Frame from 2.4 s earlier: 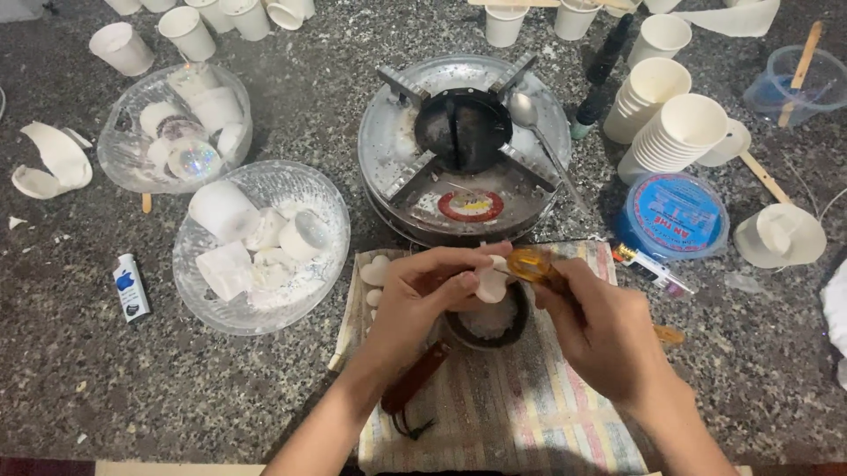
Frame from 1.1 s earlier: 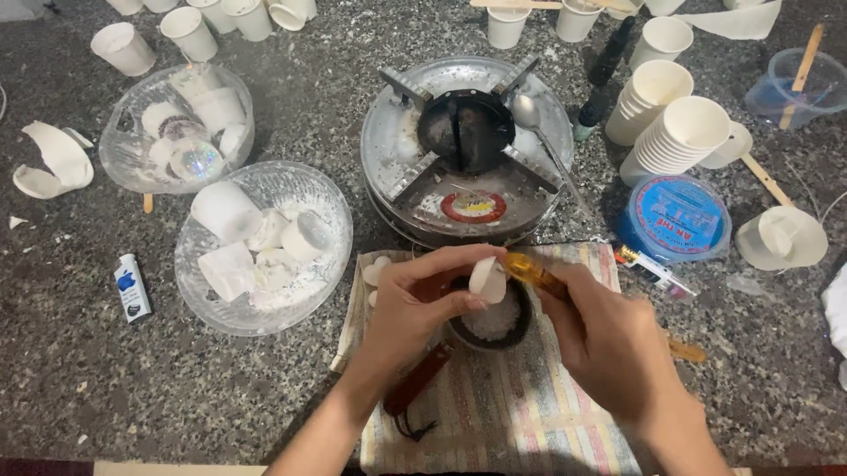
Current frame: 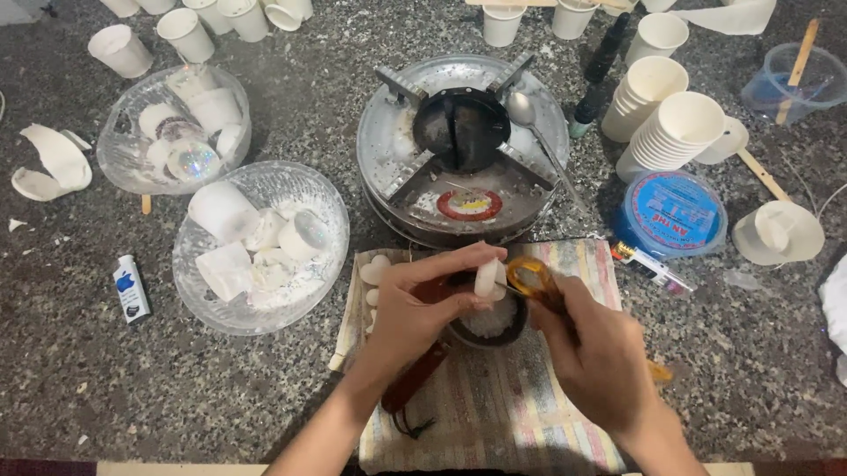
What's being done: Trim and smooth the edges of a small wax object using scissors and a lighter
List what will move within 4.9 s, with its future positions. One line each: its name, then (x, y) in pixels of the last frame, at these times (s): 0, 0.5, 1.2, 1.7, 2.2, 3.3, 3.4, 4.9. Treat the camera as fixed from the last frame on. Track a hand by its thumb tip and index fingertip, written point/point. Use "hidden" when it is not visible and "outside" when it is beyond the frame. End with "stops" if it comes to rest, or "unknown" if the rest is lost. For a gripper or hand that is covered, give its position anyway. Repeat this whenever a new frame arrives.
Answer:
small white wax heart: (490, 279) (487, 282) (481, 282) (483, 277) (472, 276) (484, 287) (485, 290) (492, 292)
orange-handled scissors: (553, 299) (548, 298) (541, 313) (556, 302) (564, 308) (579, 312) (579, 310) (585, 309)
left hand: (492, 301)/(495, 255) (493, 303)/(488, 266) (484, 293)/(473, 284) (491, 306)/(477, 261) (482, 278)/(498, 262) (478, 285)/(492, 279) (478, 292)/(494, 276) (492, 292)/(498, 274)
right hand: (536, 312)/(545, 294) (532, 304)/(545, 313) (519, 323)/(525, 324) (531, 309)/(531, 323) (543, 320)/(542, 332) (556, 322)/(554, 333) (558, 320)/(554, 335) (563, 320)/(560, 323)

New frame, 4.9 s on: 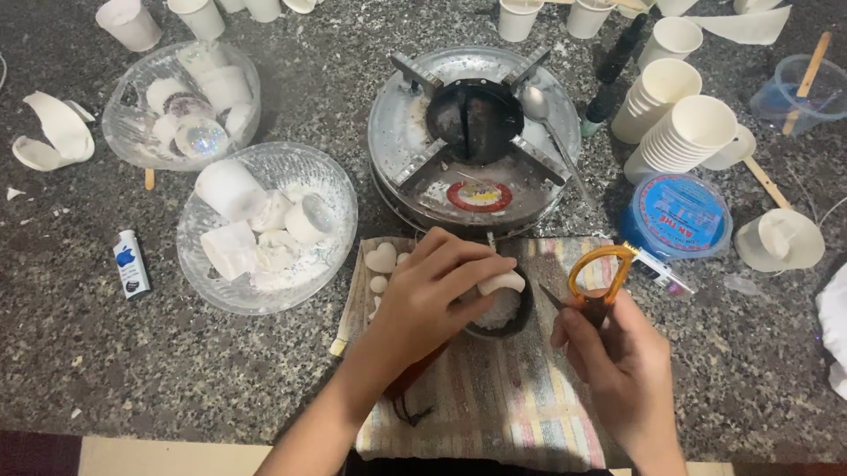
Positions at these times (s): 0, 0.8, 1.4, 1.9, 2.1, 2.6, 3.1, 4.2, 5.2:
orange-handled scissors: (592, 304) (587, 307) (570, 297) (547, 306) (554, 303) (549, 305) (546, 304) (544, 304) (570, 291)
left hand: (503, 282)/(510, 263) (501, 285)/(513, 267) (503, 273)/(501, 255) (501, 269)/(502, 257) (498, 270)/(501, 255) (500, 271)/(501, 256) (501, 269)/(506, 253) (508, 267)/(505, 251) (517, 305)/(528, 250)
right hand: (569, 314)/(566, 317) (567, 317)/(564, 304) (552, 308)/(545, 294) (531, 320)/(529, 315) (537, 317)/(533, 305) (537, 316)/(533, 278) (533, 317)/(535, 323) (527, 316)/(525, 321) (547, 302)/(543, 283)

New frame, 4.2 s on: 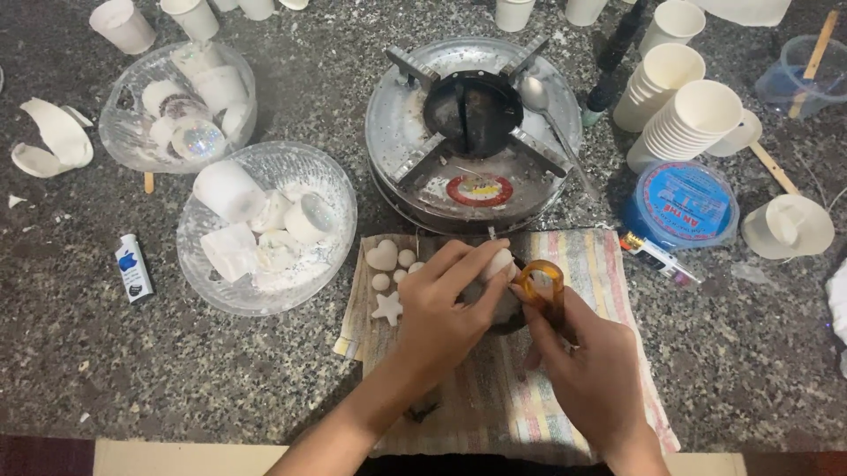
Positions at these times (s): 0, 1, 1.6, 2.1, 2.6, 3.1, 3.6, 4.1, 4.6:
orange-handled scissors: (547, 299) (573, 285) (572, 292) (570, 298) (569, 293) (564, 303) (570, 301) (579, 298) (562, 307)
left hand: (508, 262)/(505, 246) (518, 301)/(528, 244) (524, 306)/(530, 259) (522, 302)/(528, 267) (517, 294)/(528, 259) (509, 288)/(515, 251) (518, 291)/(519, 254) (517, 292)/(508, 249) (512, 286)/(509, 248)
right hand: (529, 311)/(527, 316) (549, 296)/(544, 277) (553, 302)/(545, 291) (548, 311)/(538, 287) (547, 299)/(539, 286) (535, 311)/(525, 287) (543, 308)/(534, 292) (543, 305)/(535, 288) (536, 310)/(532, 284)

